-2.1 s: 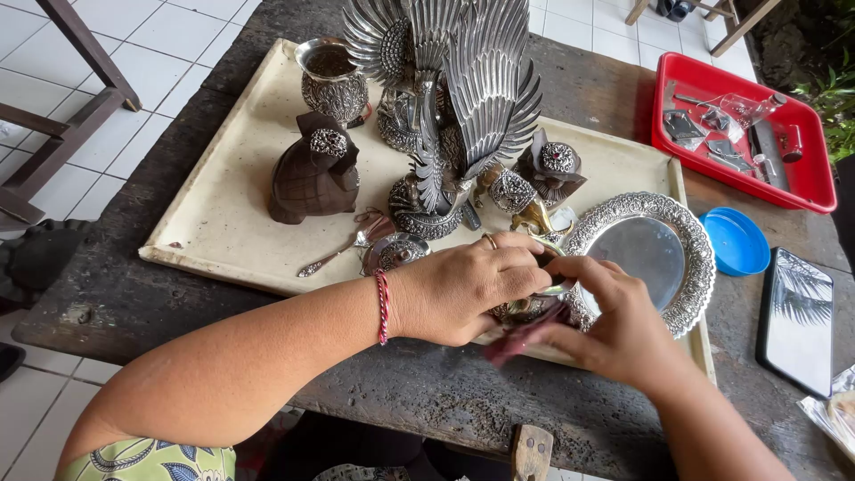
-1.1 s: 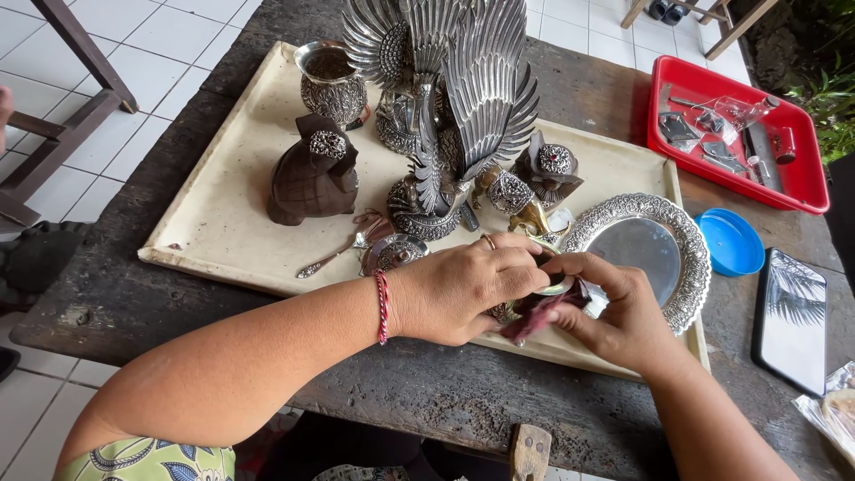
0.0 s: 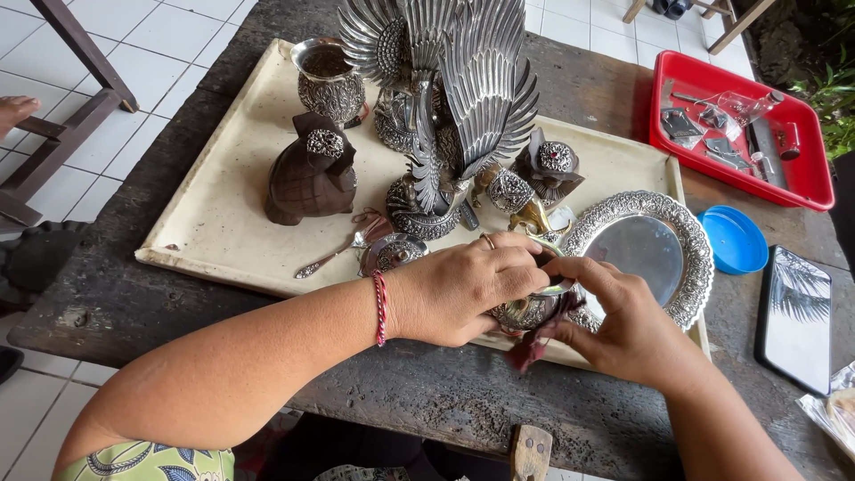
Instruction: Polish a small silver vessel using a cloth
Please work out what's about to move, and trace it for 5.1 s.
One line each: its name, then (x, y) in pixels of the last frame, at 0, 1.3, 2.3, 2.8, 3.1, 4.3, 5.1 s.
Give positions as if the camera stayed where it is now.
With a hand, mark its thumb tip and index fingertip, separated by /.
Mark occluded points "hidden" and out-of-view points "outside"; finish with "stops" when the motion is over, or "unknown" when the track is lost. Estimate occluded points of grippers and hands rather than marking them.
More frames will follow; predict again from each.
maroon polishing cloth: (537, 337) (519, 324) (535, 336) (535, 335) (529, 334) (533, 333) (541, 336)

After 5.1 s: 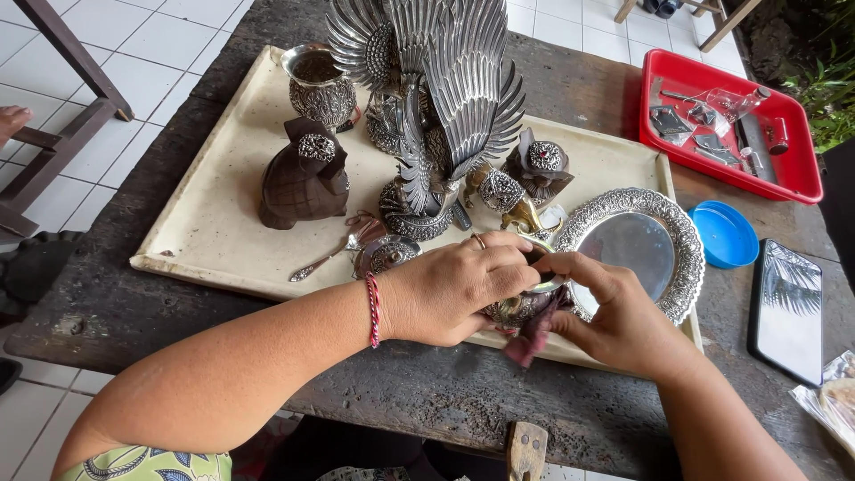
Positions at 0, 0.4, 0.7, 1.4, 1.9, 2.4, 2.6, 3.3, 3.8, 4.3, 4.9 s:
maroon polishing cloth: (534, 334) (524, 332) (516, 312) (529, 308) (529, 311) (519, 312) (522, 313) (518, 311) (514, 319) (534, 312) (519, 317)
left hand: (496, 328)/(532, 290) (499, 324)/(533, 289) (504, 329)/(532, 292) (525, 329)/(530, 296) (525, 333)/(527, 285) (509, 319)/(526, 306) (516, 332)/(527, 298) (524, 325)/(524, 294) (525, 335)/(515, 304) (530, 307)/(521, 301) (519, 322)/(521, 297)
right hand: (525, 329)/(534, 268) (523, 337)/(531, 267) (508, 331)/(527, 270) (524, 323)/(533, 270) (527, 317)/(530, 256) (527, 317)/(528, 265) (528, 318)/(529, 264) (520, 321)/(525, 258) (519, 334)/(528, 260) (532, 313)/(527, 256) (524, 335)/(525, 256)

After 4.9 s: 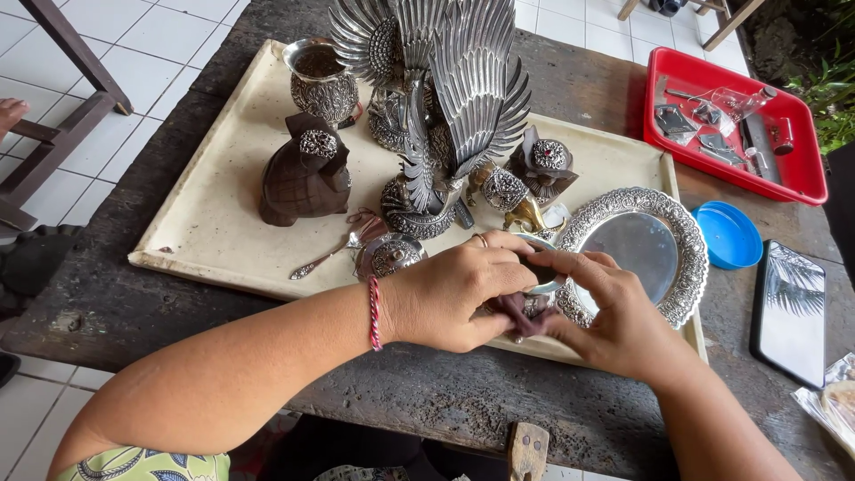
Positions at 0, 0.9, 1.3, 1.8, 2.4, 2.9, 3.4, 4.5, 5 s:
maroon polishing cloth: (522, 317) (516, 342) (522, 330) (543, 325) (550, 305) (527, 305) (536, 300) (559, 273) (524, 293)
left hand: (522, 322)/(525, 296) (501, 328)/(527, 293) (503, 325)/(534, 294) (485, 320)/(531, 296) (491, 320)/(541, 278) (501, 307)/(549, 277) (499, 310)/(542, 275) (512, 318)/(535, 262) (511, 308)/(534, 264)
right hand: (527, 335)/(529, 255) (524, 331)/(531, 257) (537, 307)/(535, 265) (545, 294)/(540, 258) (542, 330)/(553, 294) (519, 323)/(531, 311) (528, 304)/(545, 292) (546, 279)/(555, 279) (514, 322)/(524, 306)

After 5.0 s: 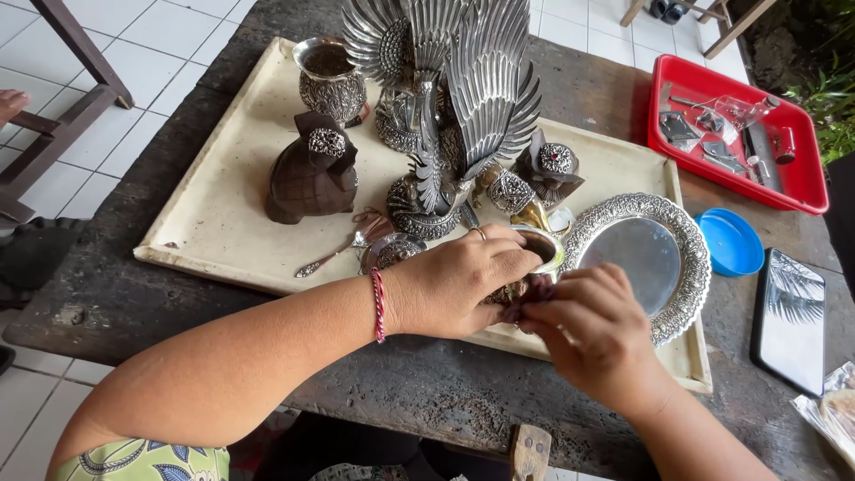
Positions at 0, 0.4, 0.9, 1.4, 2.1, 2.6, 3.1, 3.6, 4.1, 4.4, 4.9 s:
maroon polishing cloth: (530, 295) (529, 298) (565, 272) (520, 305) (523, 306) (553, 285) (529, 305) (559, 280) (527, 305) (531, 301) (575, 283)
left hand: (516, 311)/(540, 267) (510, 313)/(541, 269) (518, 329)/(544, 269) (505, 305)/(544, 274) (504, 302)/(543, 263) (498, 319)/(536, 257) (501, 303)/(545, 269) (499, 319)/(538, 262) (505, 312)/(542, 266) (494, 314)/(533, 273) (516, 331)/(518, 287)
right hand: (519, 324)/(530, 308) (519, 319)/(536, 314) (561, 285)/(566, 282) (514, 323)/(525, 317) (518, 317)/(529, 313) (544, 296)/(561, 294) (522, 317)/(525, 308) (546, 285)/(566, 289) (525, 314)/(528, 314) (523, 317)/(534, 309) (579, 289)/(585, 289)

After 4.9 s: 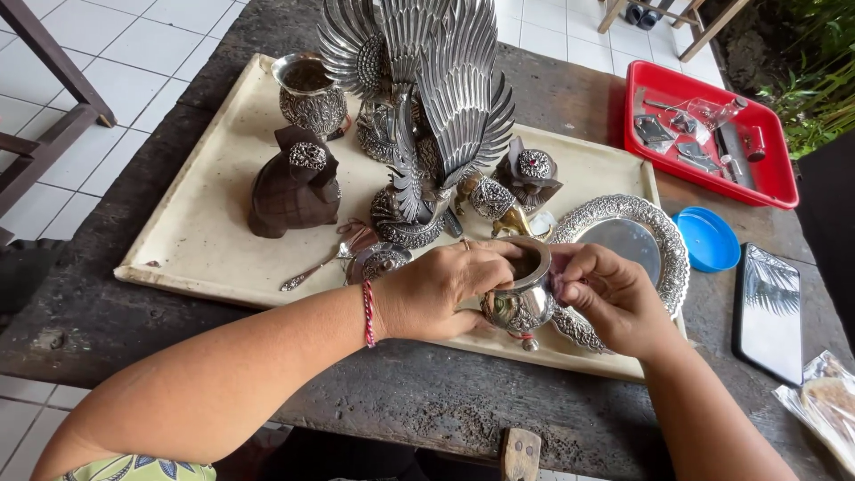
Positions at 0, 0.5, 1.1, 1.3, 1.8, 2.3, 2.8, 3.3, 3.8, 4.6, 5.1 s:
small ornate silver vessel: (517, 287) (505, 292) (507, 293) (501, 291) stops
maroon polishing cloth: (557, 285) (530, 294) (540, 288) (515, 311) (540, 281) (508, 316) (519, 305) (507, 322) (533, 294) (511, 314) (516, 310)
left hand: (501, 335)/(501, 291) (496, 333)/(504, 295) (496, 315)/(479, 310) (494, 310)/(479, 301) (484, 309)/(475, 301) (484, 308)/(471, 301) (483, 313)/(472, 307) (495, 318)/(472, 305) (486, 315)/(476, 311) (487, 311)/(474, 307) (487, 302)/(473, 293)
right hand: (562, 291)/(567, 291) (534, 317)/(540, 309) (535, 306)/(548, 298) (510, 335)/(520, 320) (529, 304)/(543, 293) (489, 340)/(508, 329) (532, 315)/(522, 301) (504, 333)/(515, 322) (534, 302)/(539, 292) (517, 316)/(522, 314) (510, 318)/(521, 307)

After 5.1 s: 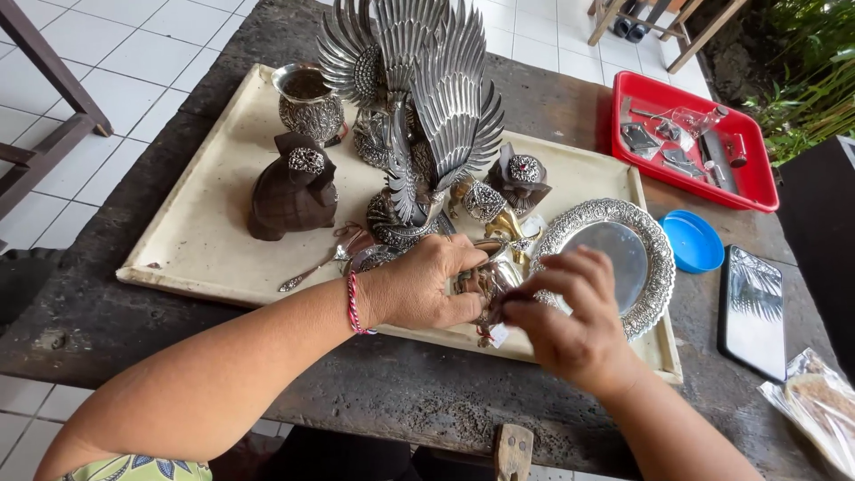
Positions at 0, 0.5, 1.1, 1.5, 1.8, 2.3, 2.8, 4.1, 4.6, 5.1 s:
maroon polishing cloth: (506, 306) (516, 295) (517, 292) (518, 290) (516, 290) (502, 310) (510, 306) (492, 314) (509, 301) (524, 289)
left hand: (479, 300)/(465, 292) (486, 293)/(471, 286) (486, 309)/(470, 302) (491, 304)/(468, 294) (487, 299)/(466, 290) (499, 318)/(473, 305) (495, 325)/(478, 310) (485, 333)/(459, 312) (480, 326)/(460, 320) (474, 320)/(455, 314)
right hand: (501, 314)/(512, 304) (507, 302)/(514, 298) (518, 302)/(522, 291) (515, 299)/(521, 291) (522, 293)/(528, 287) (507, 323)/(510, 313) (511, 320)/(517, 309) (495, 335)/(501, 320) (515, 305)/(516, 303) (519, 297)/(523, 293)

